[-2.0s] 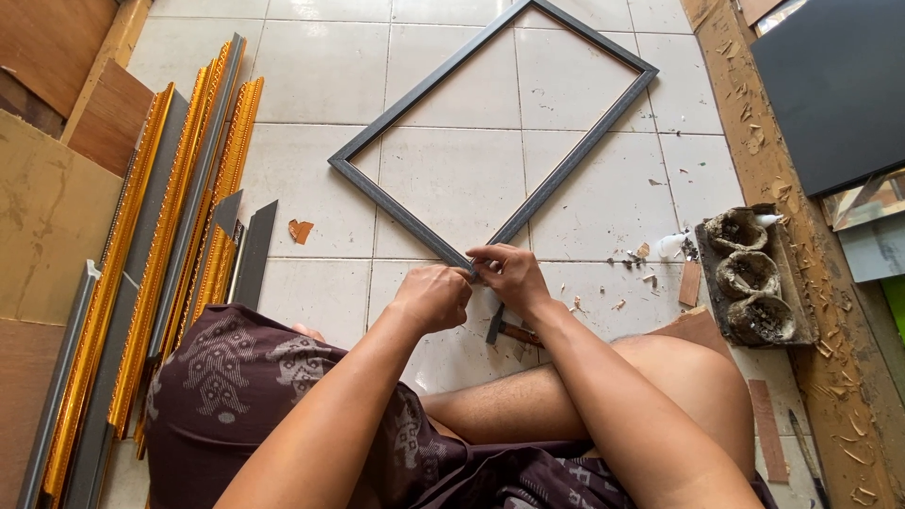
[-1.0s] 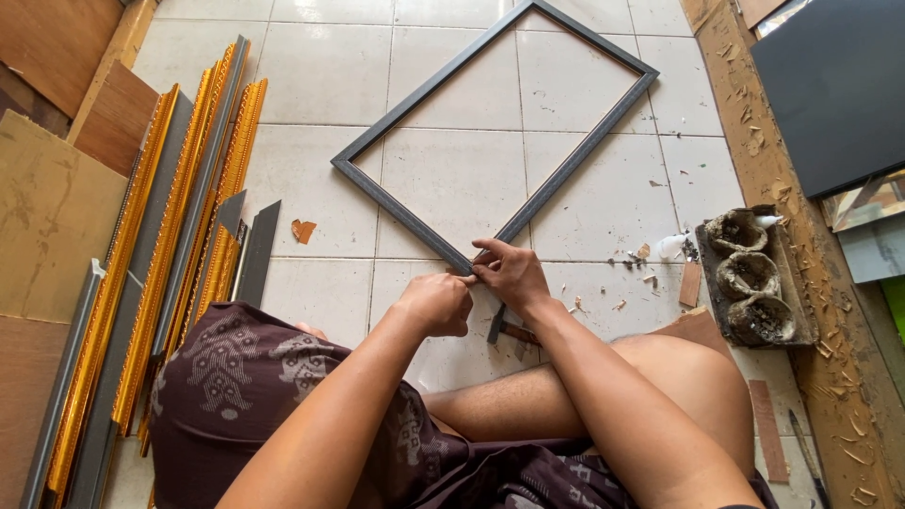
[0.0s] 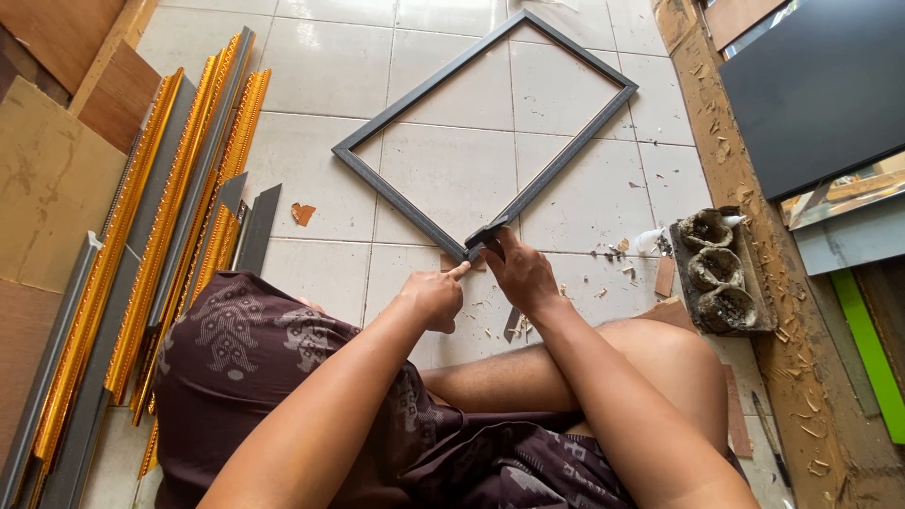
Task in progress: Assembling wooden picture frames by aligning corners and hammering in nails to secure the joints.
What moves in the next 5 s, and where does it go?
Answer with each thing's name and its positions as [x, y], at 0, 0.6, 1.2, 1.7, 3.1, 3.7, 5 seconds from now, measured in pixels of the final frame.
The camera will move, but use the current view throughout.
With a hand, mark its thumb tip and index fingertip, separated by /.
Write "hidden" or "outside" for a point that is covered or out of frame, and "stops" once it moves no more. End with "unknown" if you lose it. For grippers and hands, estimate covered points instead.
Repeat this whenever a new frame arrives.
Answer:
hammer with wooden handle: [505, 252] [496, 260] [497, 266] [501, 245] [497, 295] [487, 301] [487, 301]
left hand: [444, 323]/[453, 314] [446, 323]/[453, 317] [448, 322]/[453, 312] [450, 322]/[455, 315] [448, 246]/[452, 245] [456, 252]/[463, 247] [430, 285]/[449, 250]
right hand: [487, 252]/[492, 239] [480, 252]/[472, 236] [484, 263]/[478, 245] [482, 238]/[484, 226] [481, 304]/[498, 304] [464, 250]/[464, 247] [464, 259]/[462, 252]

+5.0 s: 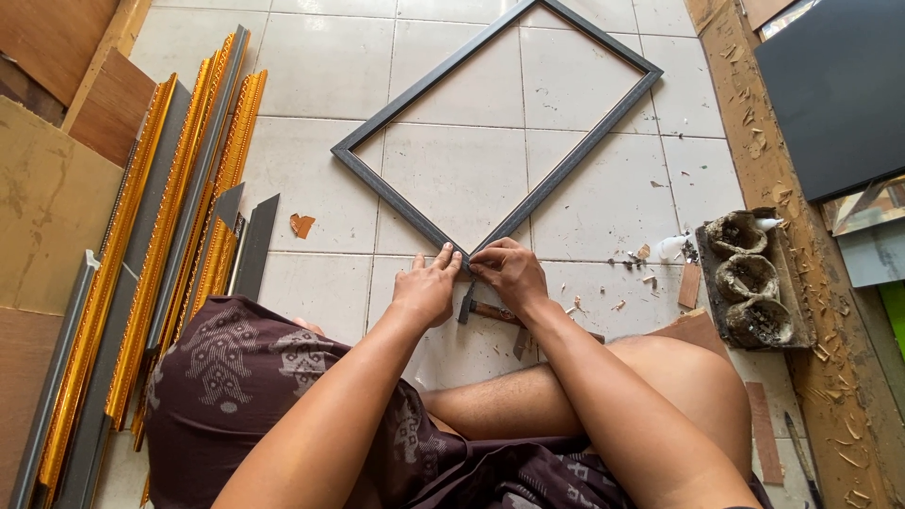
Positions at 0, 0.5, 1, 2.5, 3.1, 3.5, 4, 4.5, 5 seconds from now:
hammer with wooden handle: [496, 314] [493, 308] [506, 279] [509, 259] [501, 274] [571, 259] [588, 272] stops
flat metal cutter blade: [520, 344] [520, 344] [520, 344] [520, 344] [520, 344] [520, 344] [520, 344] [529, 317] [525, 269]
left hand: [437, 295]/[456, 257] [437, 297]/[456, 255] [437, 295]/[458, 255] [438, 295]/[457, 255] [437, 293]/[457, 255] [444, 298]/[465, 258] [450, 284]/[460, 265] [449, 295]/[456, 279] [448, 289]/[457, 282]
right hand: [472, 269]/[469, 261] [496, 319]/[490, 297] [488, 267]/[491, 261] [486, 248]/[498, 253] [478, 264]/[484, 268] [557, 251]/[562, 248] [523, 312]/[541, 302] [509, 289]/[515, 284] [527, 284]/[534, 262]

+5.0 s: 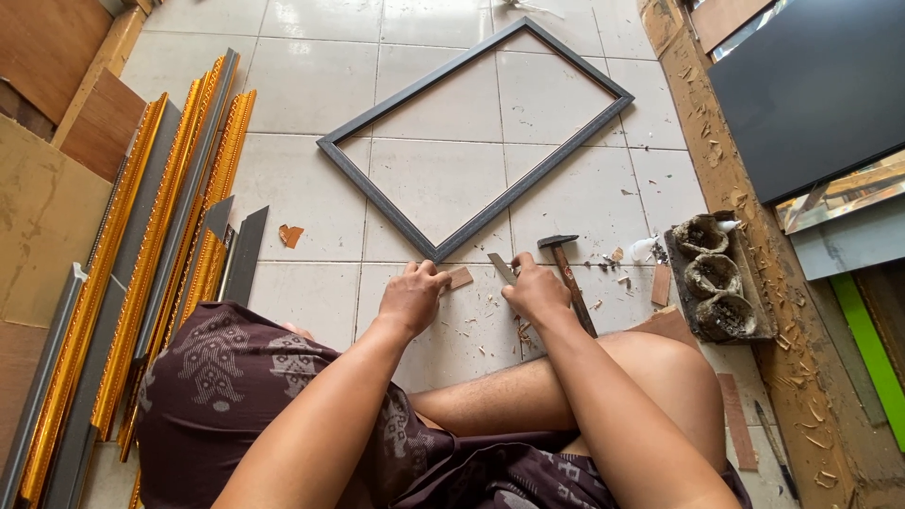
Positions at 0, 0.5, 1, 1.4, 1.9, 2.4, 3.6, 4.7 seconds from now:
flat metal cutter blade: [505, 271] [487, 272] [488, 275] [473, 269] hidden hidden [503, 305] hidden
right hand: [509, 289]/[515, 268] [489, 286]/[497, 274] [495, 291]/[495, 283] [477, 282]/[478, 282] [461, 277]/[470, 286] [465, 307]/[473, 313] [508, 266]/[518, 254] [464, 280]/[473, 289]

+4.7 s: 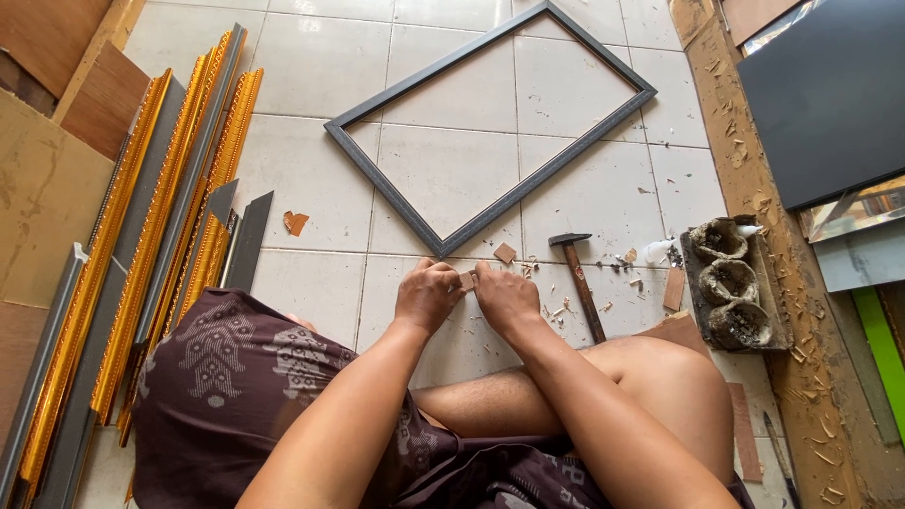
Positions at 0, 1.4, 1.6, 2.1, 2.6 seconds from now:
thin brown wood strip: [465, 281] [470, 280] [470, 281] [486, 275] [458, 275]
left hand: [458, 291]/[456, 291] [457, 287]/[456, 288] [462, 295]/[461, 273] [480, 287]/[480, 270] [464, 269]/[459, 266]
right hand: [475, 274]/[484, 283] [478, 303]/[482, 310] [494, 303]/[509, 308] [495, 280]/[495, 276] [486, 283]/[493, 279]

